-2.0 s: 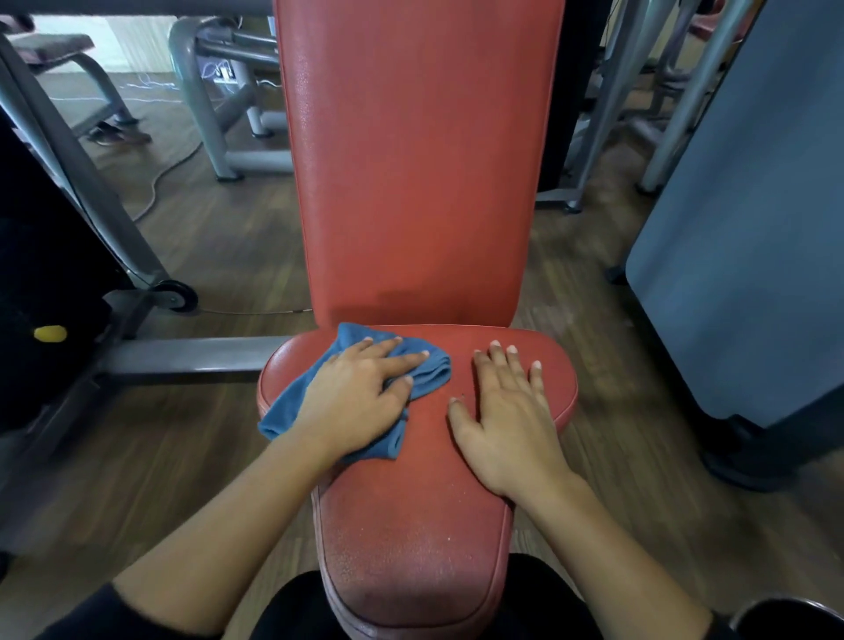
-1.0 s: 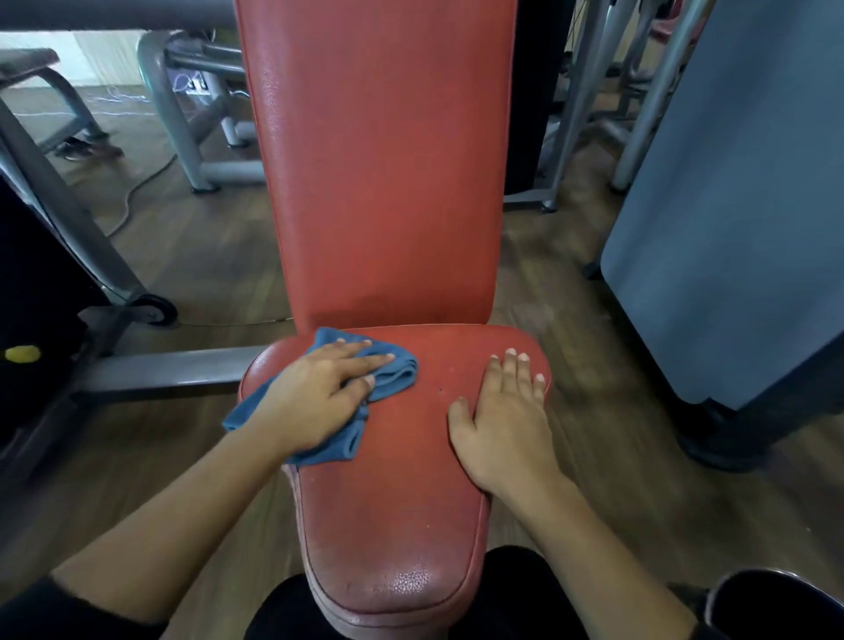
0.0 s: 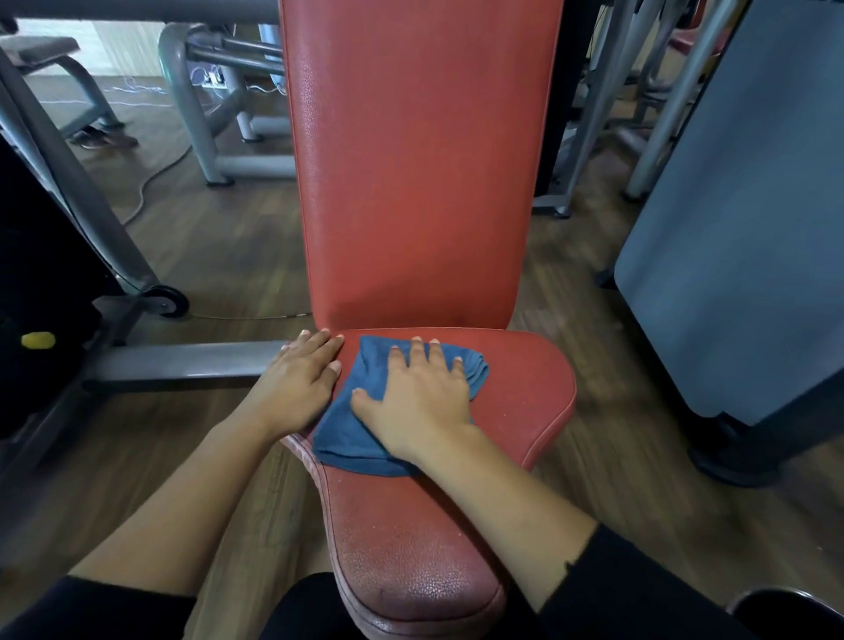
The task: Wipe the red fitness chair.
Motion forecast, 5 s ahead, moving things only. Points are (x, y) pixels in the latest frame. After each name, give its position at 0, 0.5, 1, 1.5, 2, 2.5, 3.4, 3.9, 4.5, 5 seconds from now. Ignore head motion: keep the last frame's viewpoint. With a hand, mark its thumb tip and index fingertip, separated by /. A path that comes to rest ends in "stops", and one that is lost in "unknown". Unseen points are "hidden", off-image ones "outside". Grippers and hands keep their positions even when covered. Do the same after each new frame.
blue cleaning cloth: (393, 402) (460, 396) (512, 387) (505, 377) (499, 375) (486, 374) (518, 399) (502, 438) (477, 474) (521, 402)
left hand: (337, 359)/(339, 331) (368, 366)/(355, 331) stops
right hand: (358, 385)/(399, 340) (395, 373)/(441, 330) (470, 361)/(478, 319) (462, 354)/(463, 314) (456, 348)/(458, 312) (444, 350)/(438, 313) (483, 375)/(467, 339) (463, 405)/(447, 359) (430, 451)/(410, 375) (471, 363)/(471, 328)

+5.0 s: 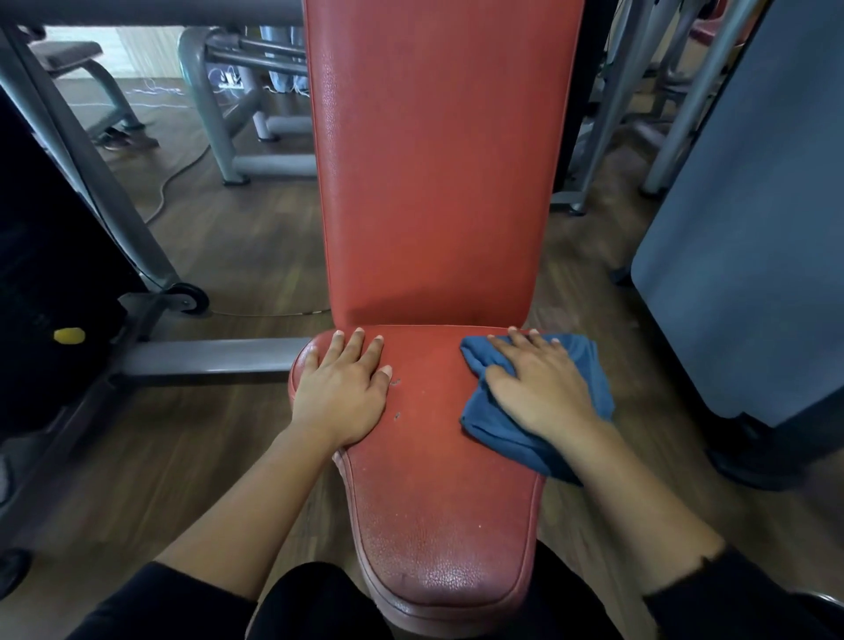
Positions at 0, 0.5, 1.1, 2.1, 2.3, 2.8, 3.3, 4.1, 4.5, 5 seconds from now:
blue cleaning cloth: (538, 400) (535, 381) (496, 388) (514, 385) (522, 414) (501, 443) (558, 397) (521, 393) (531, 380) (521, 386)
right hand: (489, 361)/(488, 327) (489, 345)/(483, 313) (446, 367)/(435, 327) (438, 372)/(451, 323) (477, 392)/(463, 344) (440, 410)/(425, 364) (515, 359)/(519, 324) (472, 364)/(459, 326) (471, 352)/(468, 310) (473, 357)/(458, 315)

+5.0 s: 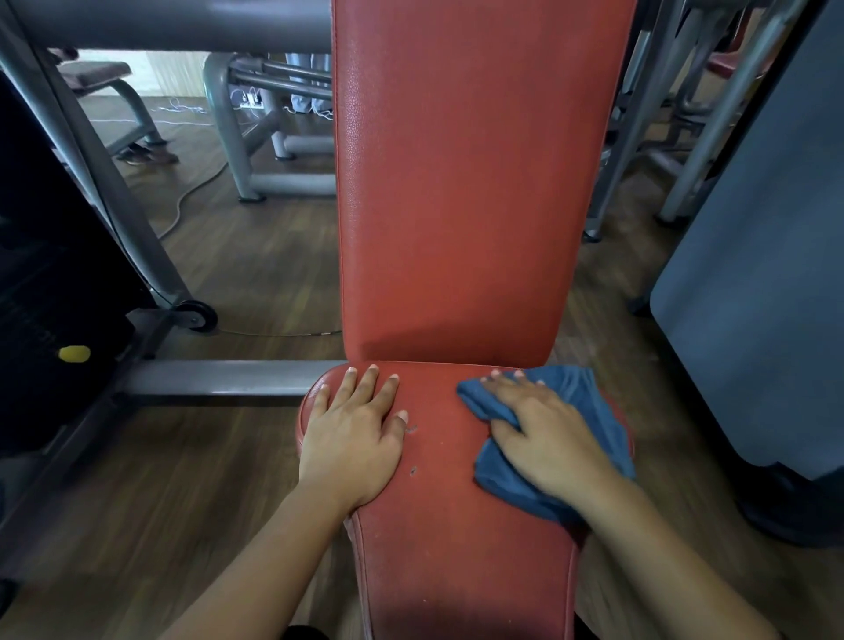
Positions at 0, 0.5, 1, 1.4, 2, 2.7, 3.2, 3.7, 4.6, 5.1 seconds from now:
blue cleaning cloth: (549, 439) (562, 437) (559, 439) (570, 441) (540, 441) (489, 465) (485, 463) (425, 429) (435, 504) (471, 587)
left hand: (403, 404)/(397, 363) (401, 405)/(396, 363) (402, 409)/(397, 366) (402, 409)/(396, 366) (401, 402)/(395, 363) (394, 391)/(386, 358) (552, 452)/(510, 386) (518, 438)/(488, 381) (529, 529)/(509, 449) outside/(552, 556)
right hand: (496, 405)/(481, 357) (500, 407)/(489, 362) (499, 397)/(494, 350) (510, 395)/(504, 353) (480, 394)/(477, 352) (552, 379)/(545, 352) (558, 398)/(543, 366) (556, 402)/(539, 367) (548, 398)/(535, 366) (547, 395)/(536, 365)

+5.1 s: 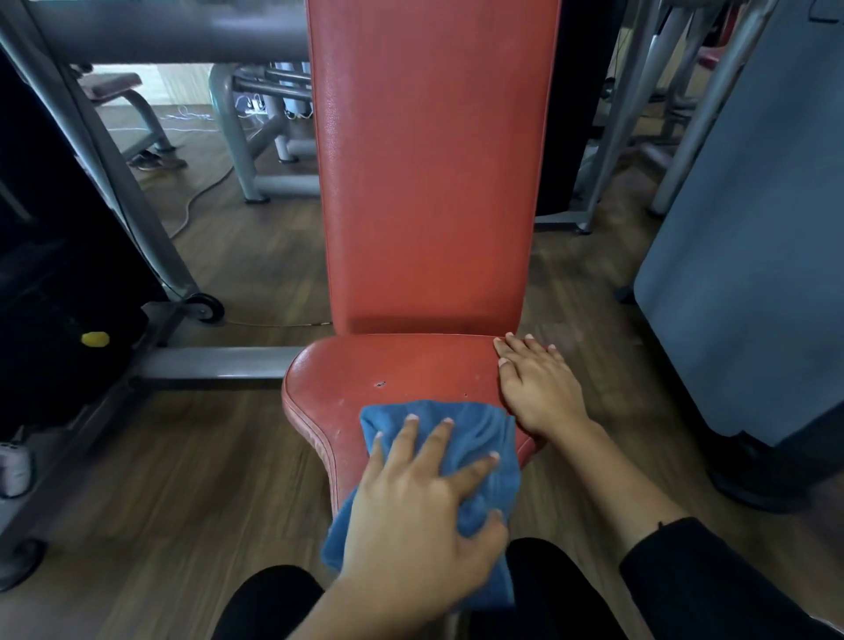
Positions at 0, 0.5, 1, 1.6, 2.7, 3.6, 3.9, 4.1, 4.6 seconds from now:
blue cleaning cloth: (426, 501) (400, 484) (360, 400) (364, 362) (397, 381) (410, 375) (365, 369) (408, 366) (390, 366)
left hand: (493, 525)/(488, 471) (430, 499)/(445, 444) (386, 403)/(397, 371) (408, 354)/(408, 335) (426, 384)/(442, 359) (445, 380)/(457, 355) (398, 364)/(410, 344) (447, 363)/(453, 342) (427, 362)/(434, 343)

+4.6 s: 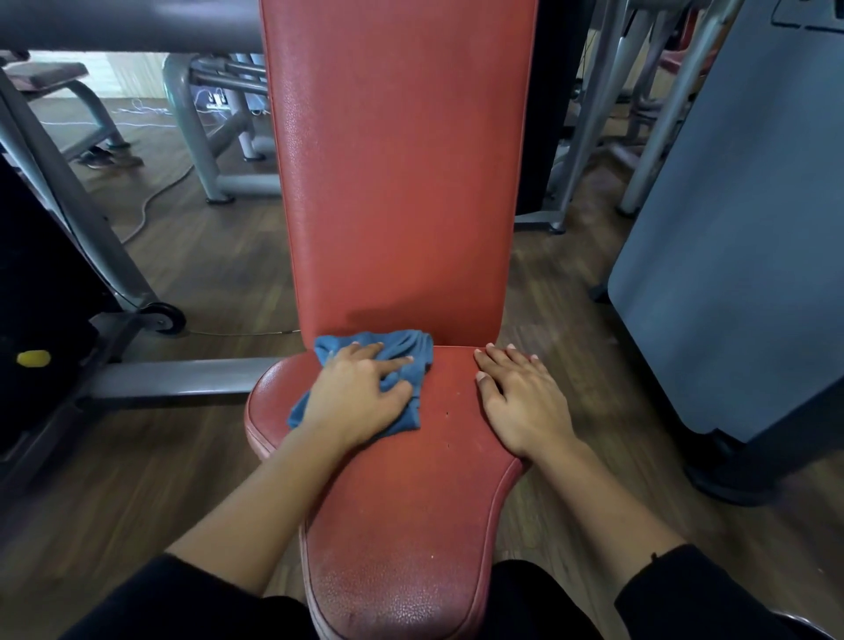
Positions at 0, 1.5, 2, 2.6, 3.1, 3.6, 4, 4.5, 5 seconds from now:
blue cleaning cloth: (365, 384) (354, 469) (354, 476) (353, 398) (359, 409) (365, 431) (360, 444) (366, 437) (371, 438)
left hand: (405, 382)/(412, 358) (359, 488)/(386, 450) (353, 493)/(381, 453) (378, 405)/(393, 373) (376, 414)/(394, 382) (427, 431)/(399, 376) (437, 458)/(416, 385) (401, 415)/(400, 365) (337, 388)/(278, 391)

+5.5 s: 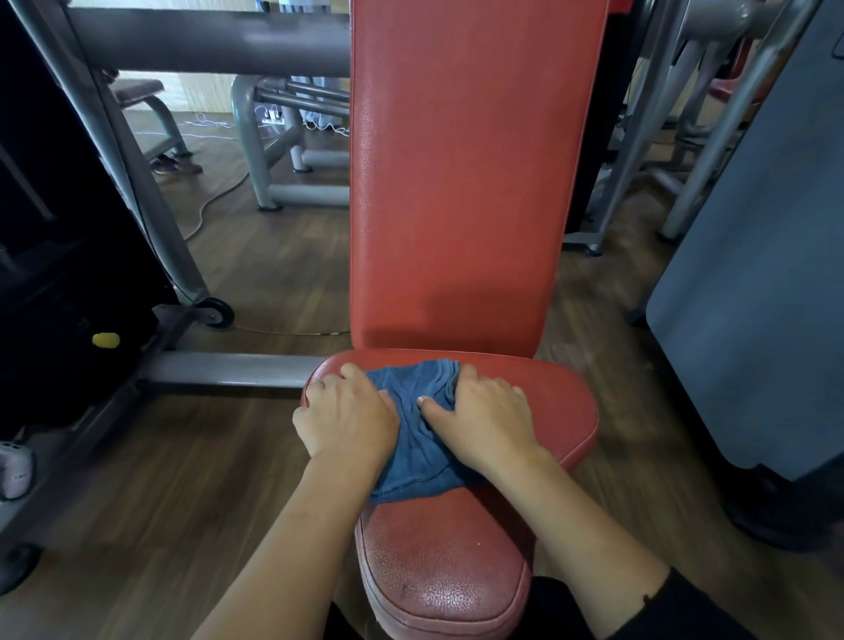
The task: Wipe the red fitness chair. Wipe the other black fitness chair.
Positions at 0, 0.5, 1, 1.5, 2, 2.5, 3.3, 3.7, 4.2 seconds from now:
blue cleaning cloth: (410, 430) (414, 427) (402, 351) hidden hidden hidden hidden hidden hidden
left hand: (381, 384)/(350, 386) (383, 376)/(359, 371) (340, 295)/(321, 296) unknown
right hand: (421, 388)/(461, 380) (425, 376)/(448, 367) (432, 308)/(444, 300) unknown

